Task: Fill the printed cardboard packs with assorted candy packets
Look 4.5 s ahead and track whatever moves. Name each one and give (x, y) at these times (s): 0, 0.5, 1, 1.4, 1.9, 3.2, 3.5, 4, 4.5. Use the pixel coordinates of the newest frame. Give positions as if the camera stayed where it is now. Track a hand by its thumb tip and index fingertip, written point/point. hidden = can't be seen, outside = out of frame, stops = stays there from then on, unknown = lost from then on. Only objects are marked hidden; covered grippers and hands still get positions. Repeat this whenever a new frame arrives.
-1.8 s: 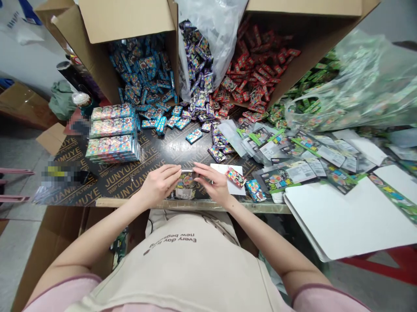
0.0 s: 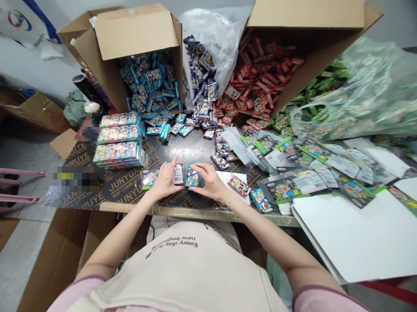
printed cardboard pack: (163, 178) (164, 181) (168, 186) (172, 183) (164, 186) (164, 184) (166, 184) (157, 186) (160, 182)
blue candy packet: (193, 176) (193, 183) (193, 187) (189, 176) (187, 180) (183, 178) hidden hidden hidden
purple candy packet: (220, 161) (220, 161) (220, 161) (220, 161) (219, 161) (195, 168) (195, 168) (197, 177) (189, 179)
left hand: (184, 186)/(177, 156) (182, 195)/(184, 163) (183, 196)/(185, 168) (188, 192)/(177, 162) (184, 192)/(184, 170) (185, 188)/(181, 169) (187, 189)/(181, 167) (173, 190)/(171, 170) (176, 189)/(176, 168)
right hand: (190, 187)/(190, 167) (191, 196)/(187, 174) (190, 197)/(186, 177) (189, 190)/(190, 169) (215, 166)/(220, 155) (186, 181)/(184, 180) (185, 177)/(189, 177) (203, 180)/(192, 168) (192, 186)/(186, 168)

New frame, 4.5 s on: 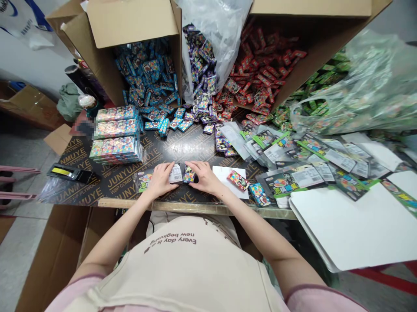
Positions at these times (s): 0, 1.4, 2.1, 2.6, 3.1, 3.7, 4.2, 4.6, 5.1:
printed cardboard pack: (159, 178) (170, 176) (169, 176) (167, 179) (168, 176) (173, 175) (177, 176) (183, 173) (181, 176)
red candy packet: hidden (222, 110) (233, 133) (196, 178) (206, 172) (201, 176) (208, 178) (203, 170) hidden
left hand: (176, 184)/(176, 163) (185, 180)/(185, 161) (187, 180)/(185, 162) (200, 167)/(193, 176) (190, 181)/(186, 163) (182, 186)/(180, 156) (186, 188)/(185, 157) (189, 184)/(181, 154) (192, 183)/(190, 161)
right hand: (192, 181)/(185, 163) (221, 114)/(223, 105) (234, 139)/(229, 131) (199, 191)/(201, 166) (201, 182)/(205, 159) (200, 187)/(196, 166) (207, 189)/(202, 165) (202, 185)/(208, 158) (258, 142)/(260, 136)

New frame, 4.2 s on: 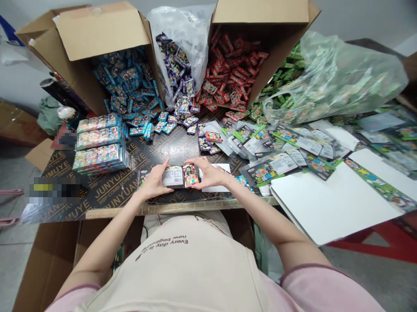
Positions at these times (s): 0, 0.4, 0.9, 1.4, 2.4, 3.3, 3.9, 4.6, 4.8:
red candy packet: (191, 175) (186, 168) hidden hidden hidden hidden hidden hidden hidden
green candy packet: hidden hidden hidden hidden hidden hidden (265, 99) (188, 168) (193, 169)
green candy packet: hidden hidden hidden hidden hidden hidden (252, 112) (226, 126) (226, 126)
left hand: (172, 188)/(168, 158) (175, 184)/(164, 156) (179, 182)/(175, 161) (180, 182)/(179, 165) (181, 182)/(179, 164) (181, 181)/(180, 164) (180, 181)/(178, 165) (191, 169)/(187, 174) (184, 176)/(181, 166)
right hand: (191, 186)/(184, 164) (186, 183)/(189, 156) (234, 137)/(236, 131) (251, 112)/(262, 101) (260, 108)/(261, 102) unknown

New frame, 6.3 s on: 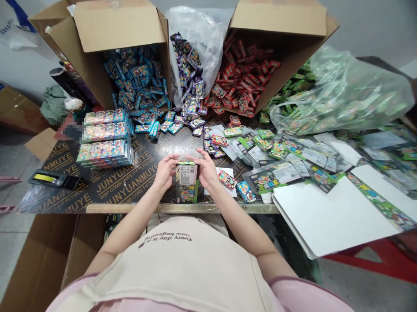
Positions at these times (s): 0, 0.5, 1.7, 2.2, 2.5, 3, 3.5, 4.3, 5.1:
printed cardboard pack: (186, 181) (187, 182) (191, 184) (191, 184) (189, 184) (187, 187) (189, 186) (171, 179) (181, 183)
left hand: (179, 162)/(179, 159) (186, 163)/(181, 161) (187, 169)/(189, 172) (186, 168)/(188, 170) (187, 169)/(187, 171) (189, 172)/(186, 172) (187, 168)/(182, 170) (177, 197)/(186, 184) (180, 167)/(179, 162)
right hand: (195, 160)/(198, 152) (191, 161)/(193, 160) (210, 170)/(211, 171) (214, 168)/(214, 170) (212, 156)/(216, 157) (187, 167)/(188, 156) (187, 166)/(190, 150) (218, 167)/(218, 169) (216, 161)/(219, 154)

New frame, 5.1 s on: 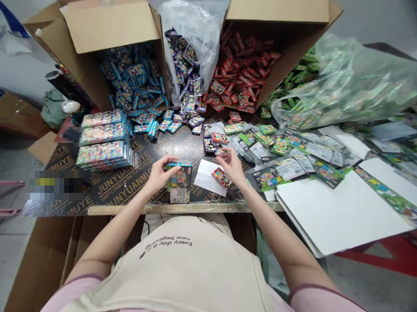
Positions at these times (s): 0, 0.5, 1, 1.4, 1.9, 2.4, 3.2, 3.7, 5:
printed cardboard pack: (180, 182) (180, 184) (180, 186) (177, 187) (176, 187) (160, 172) (99, 151) stops
white sticker sheet: (211, 178) (211, 178) (211, 178) (211, 178) (211, 178) (204, 177) (203, 167) (194, 170) (188, 165)
left hand: (179, 166)/(178, 161) (179, 169)/(174, 169) (177, 176)/(182, 174) (176, 175)/(175, 176) (179, 174)/(173, 177) (149, 179)/(152, 170) (145, 160)/(145, 153) (192, 173)/(190, 162) (182, 168)/(179, 161)
right hand: (216, 158)/(220, 151) (185, 165)/(187, 152) (194, 174)/(191, 169) (177, 171)/(185, 171) (172, 171)/(182, 170) (198, 159)/(200, 154) (211, 161)/(211, 161) (200, 173)/(196, 177) (199, 168)/(199, 162)

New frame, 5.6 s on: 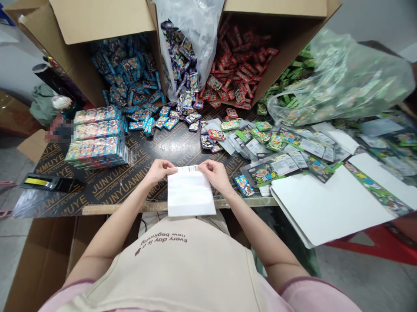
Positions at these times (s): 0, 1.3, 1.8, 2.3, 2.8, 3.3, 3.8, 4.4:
white sticker sheet: (190, 191) (213, 181) stops
printed cardboard pack: hidden (228, 122) (210, 130) (176, 180) (170, 177) (173, 178) (173, 172) (176, 158)
left hand: (178, 169)/(173, 170) (182, 159)/(181, 153) (174, 163)/(173, 157) (174, 172)/(195, 174) (168, 172)/(184, 169) (174, 175)/(181, 175) (170, 170)/(171, 178) (172, 169)/(171, 167)
right hand: (200, 165)/(200, 166) (239, 128)/(235, 128) (231, 122)/(227, 126) (188, 147)/(184, 151) (179, 157)/(187, 154) (178, 163)/(181, 157) (176, 164)/(179, 160) (175, 170)/(177, 160)

